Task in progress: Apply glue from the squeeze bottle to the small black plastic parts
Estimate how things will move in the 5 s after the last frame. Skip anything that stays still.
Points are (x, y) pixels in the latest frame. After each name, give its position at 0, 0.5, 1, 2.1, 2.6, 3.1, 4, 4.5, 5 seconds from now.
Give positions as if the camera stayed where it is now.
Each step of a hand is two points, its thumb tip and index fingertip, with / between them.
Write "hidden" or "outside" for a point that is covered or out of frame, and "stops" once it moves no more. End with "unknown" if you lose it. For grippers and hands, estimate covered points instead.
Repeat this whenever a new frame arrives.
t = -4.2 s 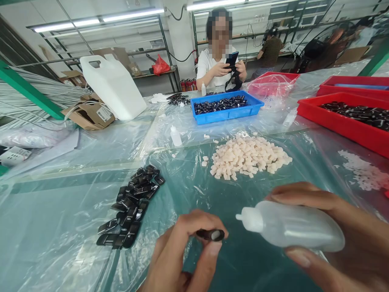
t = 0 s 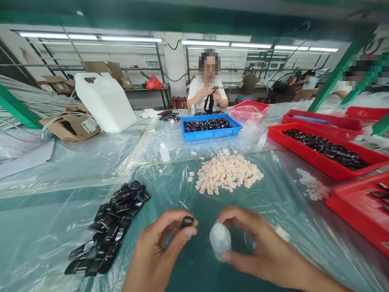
translucent glue squeeze bottle: (221, 242) (218, 256) stops
small black plastic part: (187, 222) (180, 215) (174, 229) (190, 242) (174, 240) (160, 247) (189, 237) (192, 242) (192, 242)
small white plastic insert: hidden hidden (238, 185) (191, 248) (187, 232) (167, 245) (197, 231) (198, 237) (198, 239)
left hand: (194, 223)/(195, 226) (184, 215)/(185, 239) (178, 223)/(184, 244) (188, 247)/(197, 259) (183, 235)/(190, 244) (175, 231)/(170, 262) (196, 237)/(198, 248) (196, 241)/(199, 253) (195, 246)/(202, 254)
right hand: (226, 257)/(219, 231) (235, 186)/(234, 183) (236, 180)/(235, 180) (179, 265)/(192, 248) (196, 210)/(205, 197) (286, 177)/(287, 172) (200, 226)/(199, 234) (202, 237)/(199, 242) (204, 245)/(193, 246)

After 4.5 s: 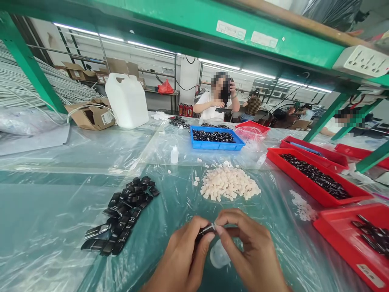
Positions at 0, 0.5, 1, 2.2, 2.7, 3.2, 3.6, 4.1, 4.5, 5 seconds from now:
translucent glue squeeze bottle: (219, 255) (219, 255) (219, 255) (219, 255) (219, 255) (219, 255) (219, 255) (219, 258) (231, 202) (226, 222)
small black plastic part: (206, 231) (206, 232) (206, 234) (203, 238) (216, 238) hidden hidden hidden hidden hidden
small black plastic part: hidden hidden hidden hidden hidden hidden hidden hidden (193, 197) (200, 215)
left hand: (210, 231)/(213, 241) (208, 235)/(215, 242) (204, 237)/(215, 236) (194, 240)/(202, 233) unknown
right hand: (218, 227)/(215, 230) (218, 235)/(213, 231) (214, 242)/(209, 234) unknown

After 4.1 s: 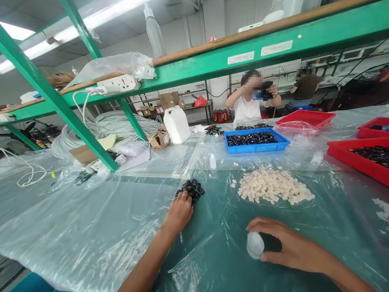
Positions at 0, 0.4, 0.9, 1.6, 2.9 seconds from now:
translucent glue squeeze bottle: (255, 245) (259, 198) (260, 217) (265, 216) (273, 209)
small black plastic part: hidden (227, 193) (233, 207) stops
left hand: (198, 203)/(197, 195) (227, 194)/(232, 198) (232, 208)/(236, 204) (230, 211)/(239, 203) (232, 204)/(245, 206)
right hand: (263, 255)/(250, 235) (258, 205)/(254, 201) (260, 222)/(255, 206) (263, 221)/(256, 205) (270, 212)/(265, 198)

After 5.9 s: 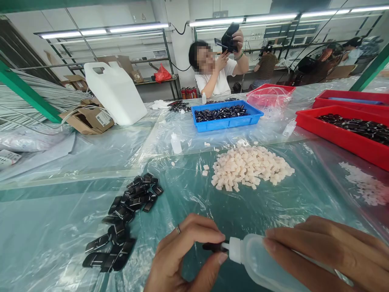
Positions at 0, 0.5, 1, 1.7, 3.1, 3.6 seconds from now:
translucent glue squeeze bottle: hidden hidden (271, 221) (241, 246) stops
small black plastic part: hidden hidden (217, 245) (210, 237) hidden hidden

